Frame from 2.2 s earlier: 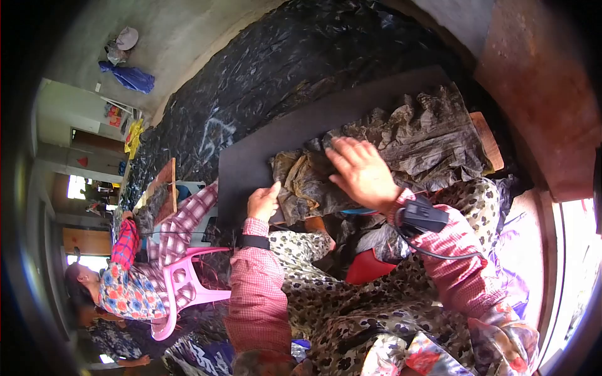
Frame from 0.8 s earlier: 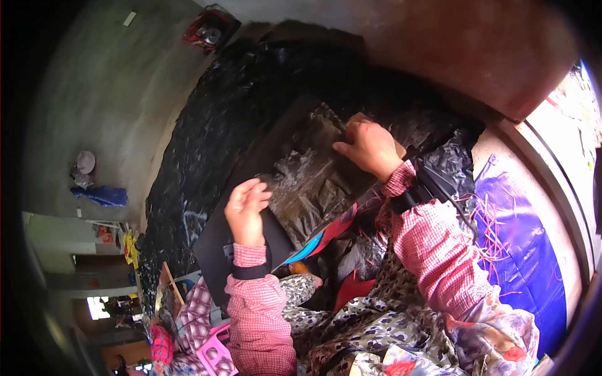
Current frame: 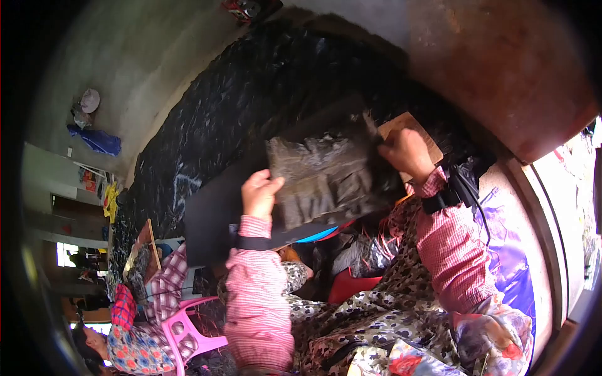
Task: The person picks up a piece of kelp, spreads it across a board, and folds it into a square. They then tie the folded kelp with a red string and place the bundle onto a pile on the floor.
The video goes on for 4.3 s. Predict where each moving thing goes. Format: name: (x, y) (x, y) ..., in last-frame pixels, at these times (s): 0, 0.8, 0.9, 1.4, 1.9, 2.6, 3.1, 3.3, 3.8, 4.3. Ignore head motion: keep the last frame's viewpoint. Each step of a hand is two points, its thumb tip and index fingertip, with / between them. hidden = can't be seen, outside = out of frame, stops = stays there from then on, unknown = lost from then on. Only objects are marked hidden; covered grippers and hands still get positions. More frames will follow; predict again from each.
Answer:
olive-brown kelp sheet: (325, 176) (316, 184) (318, 183) (360, 163) (351, 163) (348, 167) (302, 181) (299, 179) (298, 179) (303, 184)
black rectangular board: (268, 183) (270, 194) (272, 194) (302, 188) (295, 178) (303, 182) stops
left hand: (283, 178)/(277, 171) (205, 240)/(206, 251) (201, 239)/(207, 250) (232, 262)/(229, 262) (311, 200)/(307, 196) (315, 189)/(310, 193) (317, 223)/(310, 211) (328, 214)/(327, 204) (351, 216)/(346, 197) (323, 230)/(310, 226)
right hand: (382, 149)/(390, 146) (367, 171)/(373, 144) (368, 170)/(373, 143) (413, 141)/(415, 131) (405, 138)/(410, 128) (399, 147)/(409, 144) (362, 182)/(367, 175) (348, 177)/(349, 166) (350, 167)/(342, 158) (348, 156)/(347, 142)

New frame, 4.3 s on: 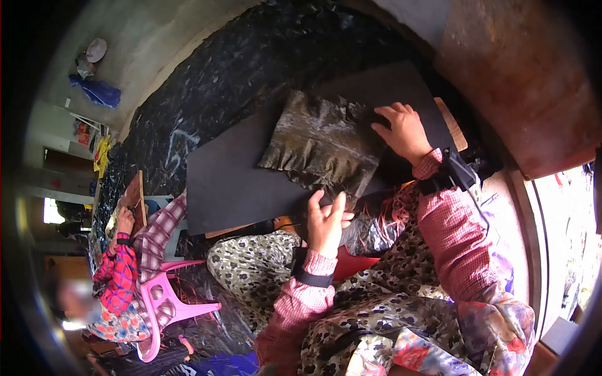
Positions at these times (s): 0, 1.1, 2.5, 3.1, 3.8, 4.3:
left hand: (342, 197)/(324, 192) (325, 217)/(295, 196) (328, 205)/(327, 194) (335, 204)/(329, 189) (157, 224)/(157, 216) (263, 277)/(261, 267)
right hand: (377, 126)/(378, 112) (314, 102)/(317, 94) (367, 183)/(357, 172) (364, 186)/(348, 177) (391, 112)/(389, 109) (372, 149)/(368, 143)

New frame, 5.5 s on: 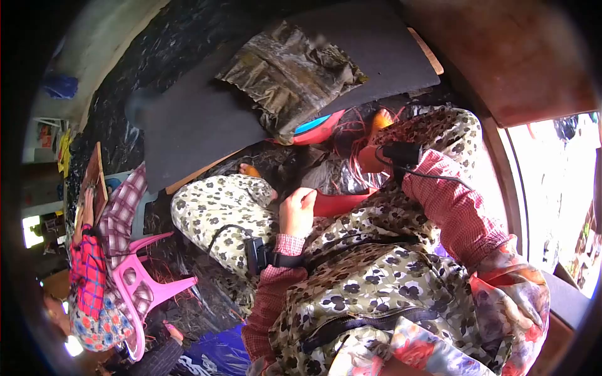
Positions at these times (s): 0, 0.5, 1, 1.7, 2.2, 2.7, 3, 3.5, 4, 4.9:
olive-brown kelp sheet: (290, 78) (290, 78) (290, 78) (290, 78) (290, 78) (291, 70) (287, 70) (285, 69) (286, 67) (299, 58)
red string: hidden hidden hidden (327, 139) (350, 124) (333, 101) (351, 110) (348, 118) (348, 114) (358, 121)
left hand: (315, 193)/(313, 192) (319, 196)/(317, 197) (319, 194)/(316, 194) (304, 170)/(309, 165) (317, 162)/(315, 156) (314, 125)/(301, 112) (302, 128)/(296, 114) (300, 126)/(297, 116) (303, 128)/(298, 117) (330, 95)/(325, 92)
right hand: (364, 168)/(368, 163) (355, 159)/(360, 156) (345, 178)/(350, 177) (356, 120)/(348, 124) (386, 89)/(378, 85) (364, 84)/(366, 65) (367, 72)/(366, 63) (361, 64)/(363, 64) (344, 55)/(352, 49) (363, 80)/(370, 80)

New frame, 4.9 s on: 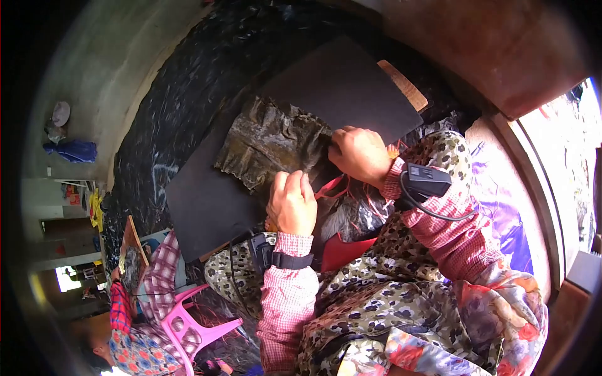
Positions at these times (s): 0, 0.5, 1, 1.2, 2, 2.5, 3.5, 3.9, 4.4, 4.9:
olive-brown kelp sheet: (275, 143) (271, 144) (265, 151) (265, 151) (267, 145) (274, 152) (274, 152) (274, 152) (272, 150) (272, 146)
red string: (336, 193) (334, 188) (339, 190) (315, 195) (326, 210) (331, 199) (332, 197) (332, 182) (332, 166) (331, 166)
left hand: (305, 177)/(301, 175) (303, 179)/(301, 176) (314, 198)/(309, 190) (297, 218)/(292, 208) (293, 196)/(288, 188) (299, 232)/(295, 226) (319, 206)/(317, 180) (311, 211)/(308, 203) (309, 186)/(301, 175) (306, 183)/(300, 175)
right hand: (334, 151)/(342, 147) (332, 141)/(346, 136) (344, 134)/(346, 130) (324, 156)/(323, 148) (325, 150)/(320, 141) (351, 141)/(350, 135) (343, 192)/(337, 188) (359, 151)/(351, 147) stops

